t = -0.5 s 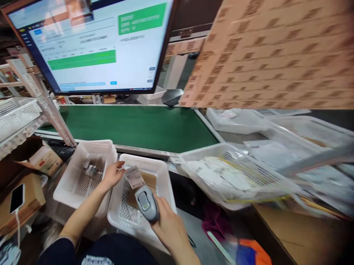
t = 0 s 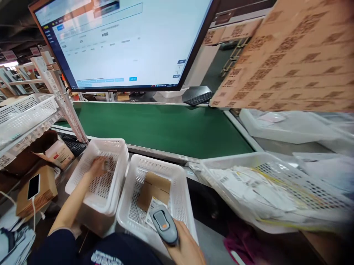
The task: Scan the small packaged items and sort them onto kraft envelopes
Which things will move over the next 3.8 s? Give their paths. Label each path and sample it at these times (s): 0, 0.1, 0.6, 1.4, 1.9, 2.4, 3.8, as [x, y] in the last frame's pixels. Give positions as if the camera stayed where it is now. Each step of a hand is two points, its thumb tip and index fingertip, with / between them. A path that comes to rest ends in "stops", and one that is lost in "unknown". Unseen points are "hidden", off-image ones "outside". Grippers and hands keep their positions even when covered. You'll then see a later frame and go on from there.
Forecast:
gray handheld barcode scanner: [164, 225] [160, 215] [158, 207] [155, 212] [159, 209] [157, 211] [148, 210]
small clear packaged item: [107, 166] [110, 157] [138, 178] [137, 213] stops
small clear packaged item: hidden hidden [102, 167] [104, 163] [144, 180] hidden hidden
left hand: [106, 171]/[108, 160] [112, 162]/[110, 154] [131, 168]/[142, 177] [106, 165]/[102, 165] [136, 171]/[134, 169] [102, 164]/[103, 161] [103, 157]/[102, 156]
right hand: [163, 230]/[160, 214] [158, 224]/[156, 209] [163, 220]/[157, 198] [160, 222]/[152, 202] [164, 219]/[155, 195] [163, 224]/[155, 201] [164, 230]/[150, 198]

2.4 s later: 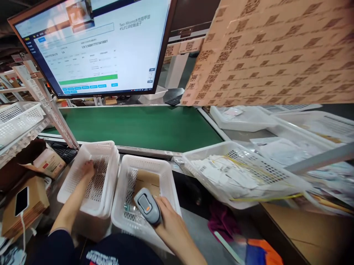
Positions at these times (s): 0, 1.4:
gray handheld barcode scanner: [147, 206] [139, 207]

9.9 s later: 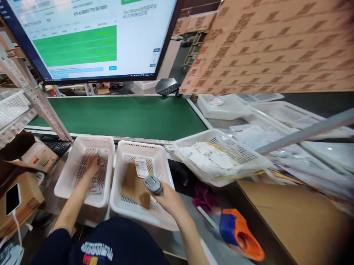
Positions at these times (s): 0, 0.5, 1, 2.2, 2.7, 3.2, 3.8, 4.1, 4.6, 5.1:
gray handheld barcode scanner: [153, 185] [146, 175] [153, 192] [146, 187] [142, 191] [138, 188] [142, 193] [136, 192] [135, 190] [148, 197]
small clear packaged item: [100, 160] [114, 162] [131, 183] hidden hidden hidden hidden hidden hidden hidden
small clear packaged item: hidden hidden hidden hidden [96, 172] [113, 155] [128, 178] hidden hidden hidden
small clear packaged item: hidden hidden hidden hidden hidden hidden [94, 186] [95, 186] [110, 164] [127, 173]
left hand: [99, 165]/[99, 163] [118, 163]/[114, 159] [115, 161]/[116, 154] [129, 158]/[132, 161] [99, 172]/[96, 166] [110, 149]/[116, 152] [107, 166]/[107, 159] [96, 185]/[94, 182] [109, 171]/[104, 156] [120, 177]/[122, 167]
right hand: [153, 191]/[154, 186] [146, 183]/[146, 174] [154, 200]/[152, 185] [147, 196]/[145, 178] [144, 199]/[141, 182] [144, 197]/[138, 177] [150, 203]/[140, 183] [145, 202]/[135, 183] [146, 201]/[134, 179] [154, 207]/[145, 187]

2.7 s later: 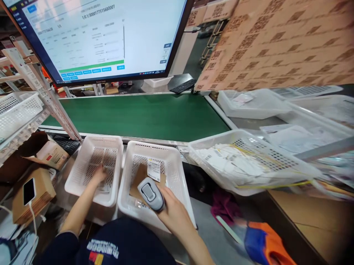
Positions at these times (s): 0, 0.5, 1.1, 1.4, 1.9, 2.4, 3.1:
gray handheld barcode scanner: [150, 194] [146, 190] [150, 196] [145, 194] [143, 192] [157, 200] [142, 198]
small clear packaged item: [104, 172] [121, 155] [136, 179] hidden hidden hidden hidden
small clear packaged item: hidden hidden [102, 185] [103, 186] [118, 164] [135, 174] hidden
left hand: [107, 172]/[103, 166] [118, 149]/[124, 152] [115, 166]/[114, 159] [104, 184]/[102, 182] [117, 172]/[112, 156] [128, 178]/[130, 168] [114, 170]/[113, 166]
right hand: [153, 202]/[150, 185] [153, 200]/[147, 179] [159, 207]/[149, 185] [154, 205]/[144, 185] [155, 204]/[142, 181] [163, 211]/[155, 190] [152, 208]/[141, 183]

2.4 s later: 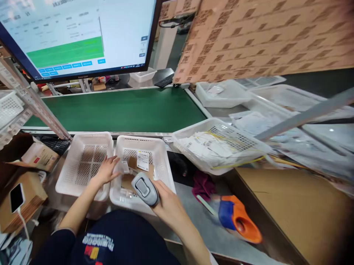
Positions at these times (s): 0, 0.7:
gray handheld barcode scanner: [145, 189] [132, 189]
left hand: [118, 172]/[120, 162] [105, 166]/[104, 162]
right hand: [151, 198]/[143, 180] [141, 197]/[130, 175]

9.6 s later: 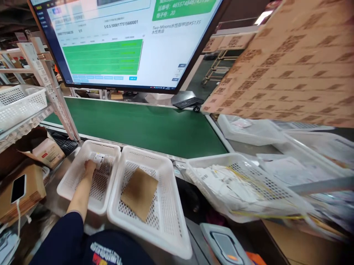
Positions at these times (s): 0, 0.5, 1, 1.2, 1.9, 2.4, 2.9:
gray handheld barcode scanner: hidden [172, 220] [148, 194] [158, 200] [155, 202] [156, 197] [159, 207]
white shipping label: hidden [94, 164] [125, 167] [137, 181] [149, 195] stops
small clear packaged item: hidden hidden hidden hidden [109, 152] [130, 173] hidden

